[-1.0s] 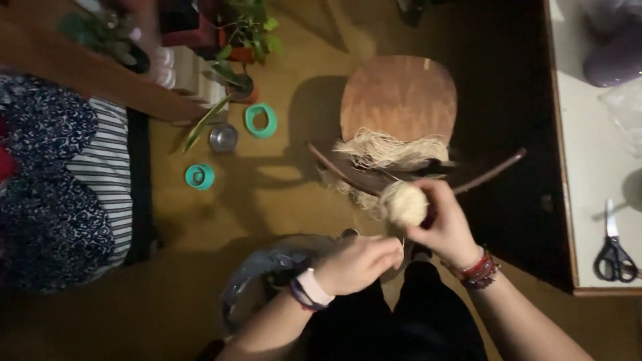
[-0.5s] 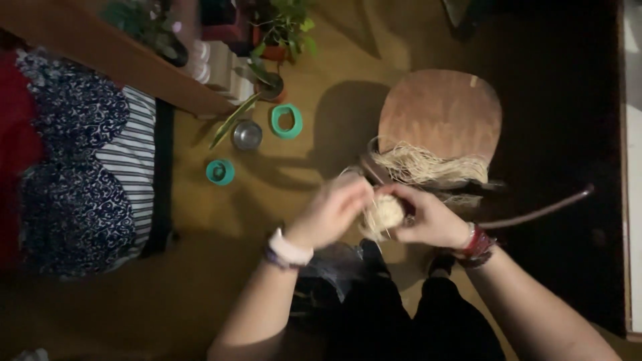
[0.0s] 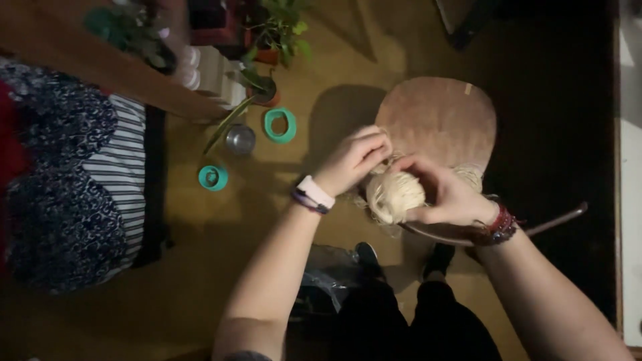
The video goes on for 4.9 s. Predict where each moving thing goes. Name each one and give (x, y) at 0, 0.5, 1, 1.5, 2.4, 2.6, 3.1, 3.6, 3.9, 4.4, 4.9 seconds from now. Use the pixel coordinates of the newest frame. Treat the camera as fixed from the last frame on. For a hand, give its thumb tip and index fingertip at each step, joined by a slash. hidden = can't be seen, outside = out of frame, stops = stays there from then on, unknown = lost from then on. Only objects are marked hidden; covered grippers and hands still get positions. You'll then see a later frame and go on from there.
cream ball of yarn: (395, 197) (533, 207) outside outside (602, 296) (530, 360) (423, 297) (360, 199) (348, 167) (449, 189) (616, 226)
left hand: (392, 151)/(390, 155) (507, 187)/(513, 186) (601, 218)/(602, 220) (616, 270)/(607, 282) outside (530, 309)/(525, 320) (410, 275)/(417, 262) (341, 209)/(338, 217) (339, 151)/(340, 157) (428, 155)/(432, 150) (566, 206)/(577, 206)
right hand: (399, 225)/(390, 173) (530, 236)/(540, 175) outside outside (593, 315)/(631, 283) outside/(532, 323) (434, 324)/(425, 265) (353, 219)/(356, 178) (354, 176)/(349, 146) (462, 215)/(446, 164) (618, 251)/(641, 185)

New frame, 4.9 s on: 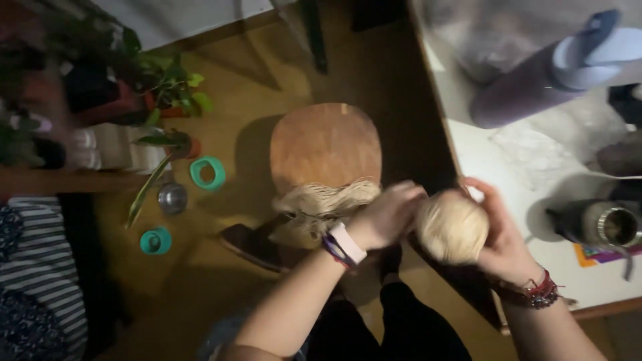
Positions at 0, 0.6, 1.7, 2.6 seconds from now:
cream ball of yarn: (451, 228) (511, 237) (388, 291) (243, 224)
left hand: (416, 215)/(421, 214) (514, 284)/(505, 291) (373, 310)/(367, 321) (233, 263)/(235, 273)
right hand: (454, 252)/(465, 183) (509, 255)/(526, 216) (391, 323)/(404, 263) (243, 241)/(242, 201)

